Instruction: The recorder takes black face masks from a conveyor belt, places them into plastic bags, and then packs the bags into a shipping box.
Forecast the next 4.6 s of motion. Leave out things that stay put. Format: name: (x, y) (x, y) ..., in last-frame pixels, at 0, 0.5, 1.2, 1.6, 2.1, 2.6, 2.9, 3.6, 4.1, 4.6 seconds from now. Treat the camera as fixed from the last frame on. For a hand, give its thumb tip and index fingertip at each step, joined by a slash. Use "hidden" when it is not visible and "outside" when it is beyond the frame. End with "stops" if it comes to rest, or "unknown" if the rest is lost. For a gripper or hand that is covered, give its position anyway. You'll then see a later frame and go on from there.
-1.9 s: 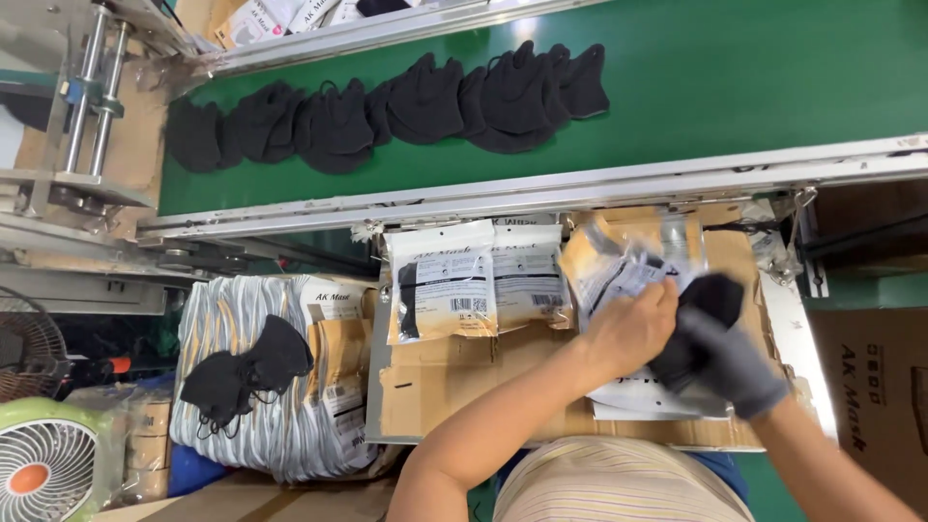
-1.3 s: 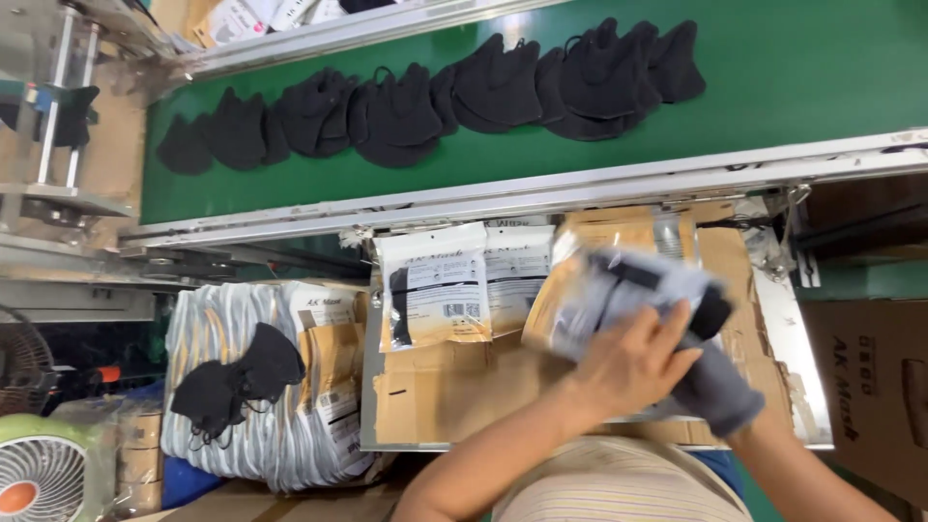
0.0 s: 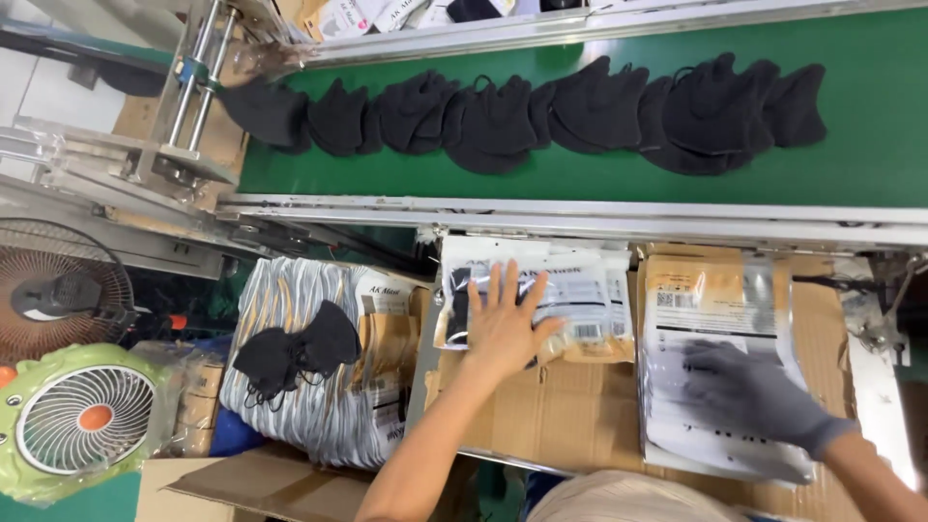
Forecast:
stack of black masks: (713, 113) (713, 113) (923, 62) (707, 91) (706, 112) (760, 245) (725, 314) (717, 310) (761, 304) (810, 320)
small bunch of black masks: (490, 125) (484, 115) (554, 111) (529, 81) (508, 100) hidden hidden hidden hidden hidden
left hand: (563, 321)/(541, 268) (534, 149)/(514, 106) (582, 133)/(581, 100) (525, 111)/(524, 62) (525, 128)/(524, 108) (710, 299)/(684, 222) (687, 365)/(696, 240) (668, 334)/(681, 262) (672, 383)/(674, 377) (701, 387)/(702, 379)
right hand: (696, 384)/(692, 346) (919, 90)/outside (916, 71)/outside (708, 105)/(778, 75) (705, 130)/(734, 103) (736, 295)/(778, 228) (707, 357)/(770, 251) (688, 348)/(708, 278) (744, 342)/(748, 283) (802, 347)/(813, 289)

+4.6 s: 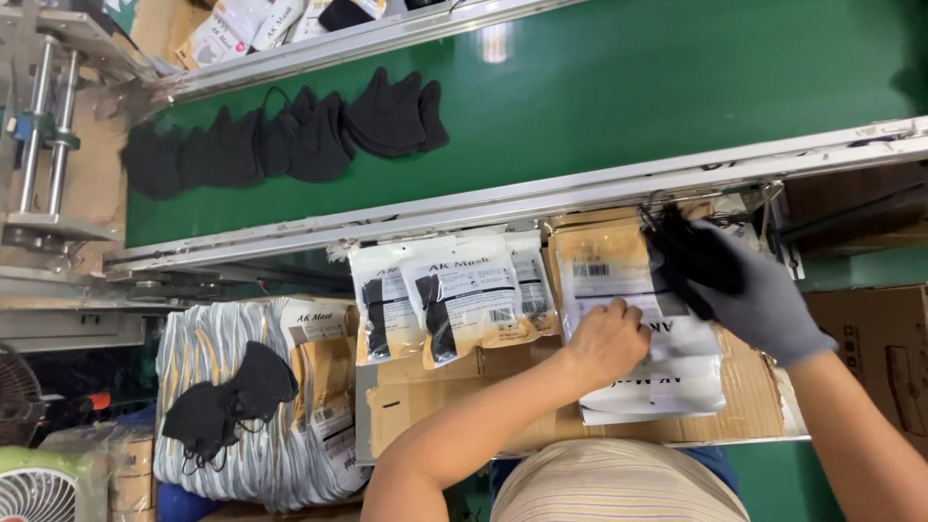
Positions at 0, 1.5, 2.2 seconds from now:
AK Mask plastic bag: (631, 307) (576, 395) (394, 293)
left hand: (630, 342)/(629, 334) (636, 387)/(633, 382) (352, 248)/(349, 256)
right hand: (698, 287)/(697, 233) (647, 378)/(635, 370) (541, 348)/(527, 331)

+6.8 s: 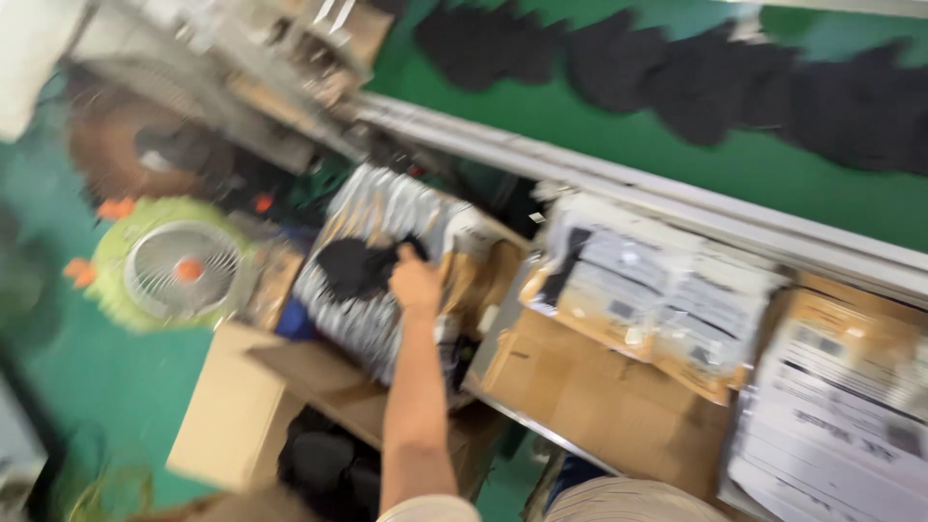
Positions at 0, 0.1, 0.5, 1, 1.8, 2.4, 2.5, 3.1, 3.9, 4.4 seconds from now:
small bunch of black masks: (403, 258) (392, 266) (554, 85) (868, 124) outside hidden hidden hidden hidden hidden
stack of black masks: (863, 109) (863, 109) (863, 109) (863, 109) outside (874, 412) (876, 418) (834, 409) outside (915, 505)
AK Mask plastic bag: (838, 413) (838, 413) (838, 413) (838, 413) (838, 413) (838, 413) (838, 413) (838, 413) (840, 451) (857, 409)
left hand: (444, 254)/(405, 252) (435, 254)/(376, 234) (564, 119)/(553, 79) (836, 193)/(864, 148) outside (836, 453)/(906, 327) (845, 469)/(926, 350) (818, 431)/(927, 357) (775, 459)/(780, 451) (856, 443)/(870, 426)

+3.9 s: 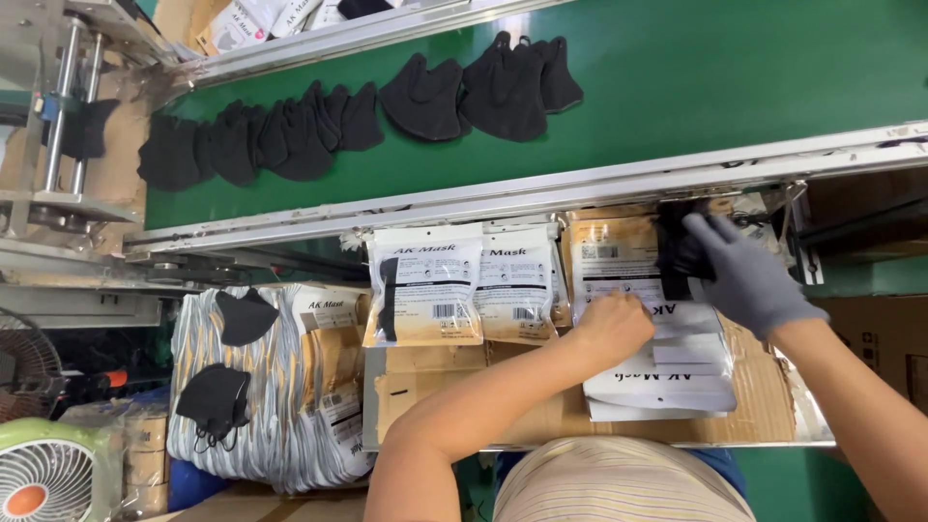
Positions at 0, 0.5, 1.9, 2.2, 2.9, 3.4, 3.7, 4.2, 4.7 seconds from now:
stack of black masks: (687, 249) (699, 311) hidden hidden hidden hidden hidden hidden hidden
AK Mask plastic bag: (645, 302) (621, 266) (596, 340) (464, 280) stops
stack of black masks: (510, 88) (510, 88) (510, 88) (510, 88) (510, 88) outside (639, 29) (632, 56) (691, 186)
small bunch of black masks: hidden hidden (327, 128) (327, 128) (339, 123) (391, 94) (487, 94) (487, 95) (592, 118)
left hand: (619, 334)/(620, 326) (643, 290)/(646, 273) (592, 286)/(594, 272) (502, 276)/(460, 221) (378, 156)/(365, 123) (415, 122)/(408, 98) (552, 137)/(526, 76) (544, 133)/(520, 87) (568, 168)/(568, 112)
right hand: (703, 284)/(682, 219) (679, 319)/(671, 296) (641, 345)/(632, 334) (552, 358)/(535, 301) unknown

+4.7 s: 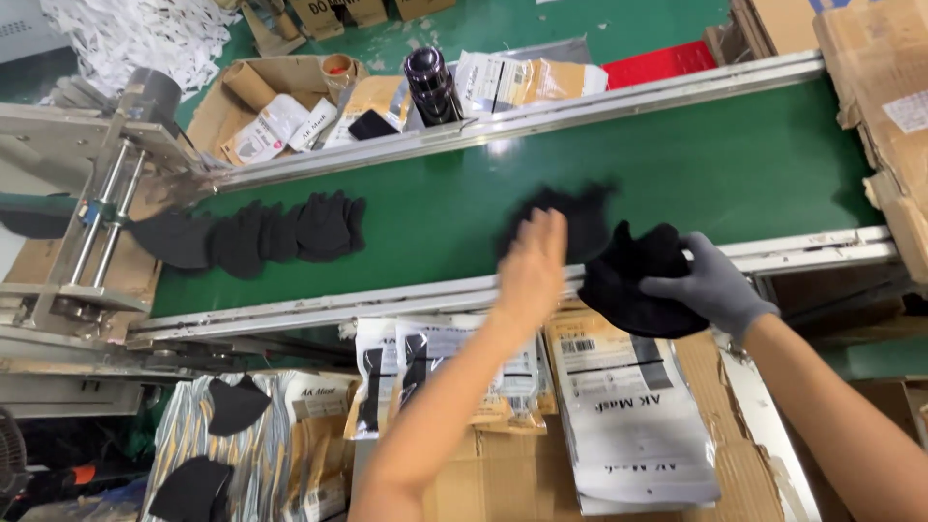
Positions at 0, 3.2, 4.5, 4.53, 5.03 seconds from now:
stack of black masks: (641, 283) (684, 346) (692, 370) (675, 384) (653, 427)
AK Mask plastic bag: (631, 406) (594, 345) (645, 363) (633, 378) (577, 444)
left hand: (548, 256)/(546, 209) (613, 401)/(617, 393) (697, 431)/(697, 391) (699, 432)/(698, 388) (615, 426)/(628, 422)
right hand: (644, 284)/(660, 249) (721, 365)/(735, 307) (661, 419)/(658, 407) (659, 430)/(651, 418) (636, 458)/(631, 428)

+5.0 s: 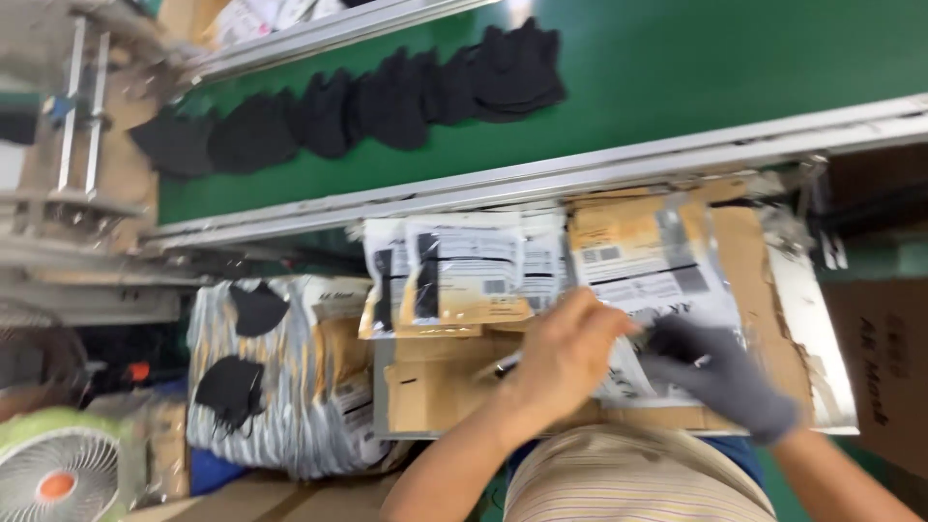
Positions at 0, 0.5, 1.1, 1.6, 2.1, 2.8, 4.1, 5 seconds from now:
AK Mask plastic bag: (464, 270) (464, 270) (504, 256) (493, 244) stops
AK Mask plastic bag: (587, 365) (452, 324) (390, 260) (386, 248) stops
stack of black masks: (515, 70) (515, 70) (515, 70) (515, 70) (515, 70) (515, 70) (626, 239) (666, 205)
left hand: (629, 346)/(644, 341) (433, 269)/(438, 257) (446, 259)/(371, 219) (390, 197)/(339, 162) (346, 124)/(339, 98) (426, 100)/(414, 68) (627, 303)/(606, 177) (625, 292)/(626, 222)
right hand: (650, 371)/(646, 342) (584, 343)/(577, 326) (509, 263)/(527, 240) (672, 157)/(697, 114) unknown

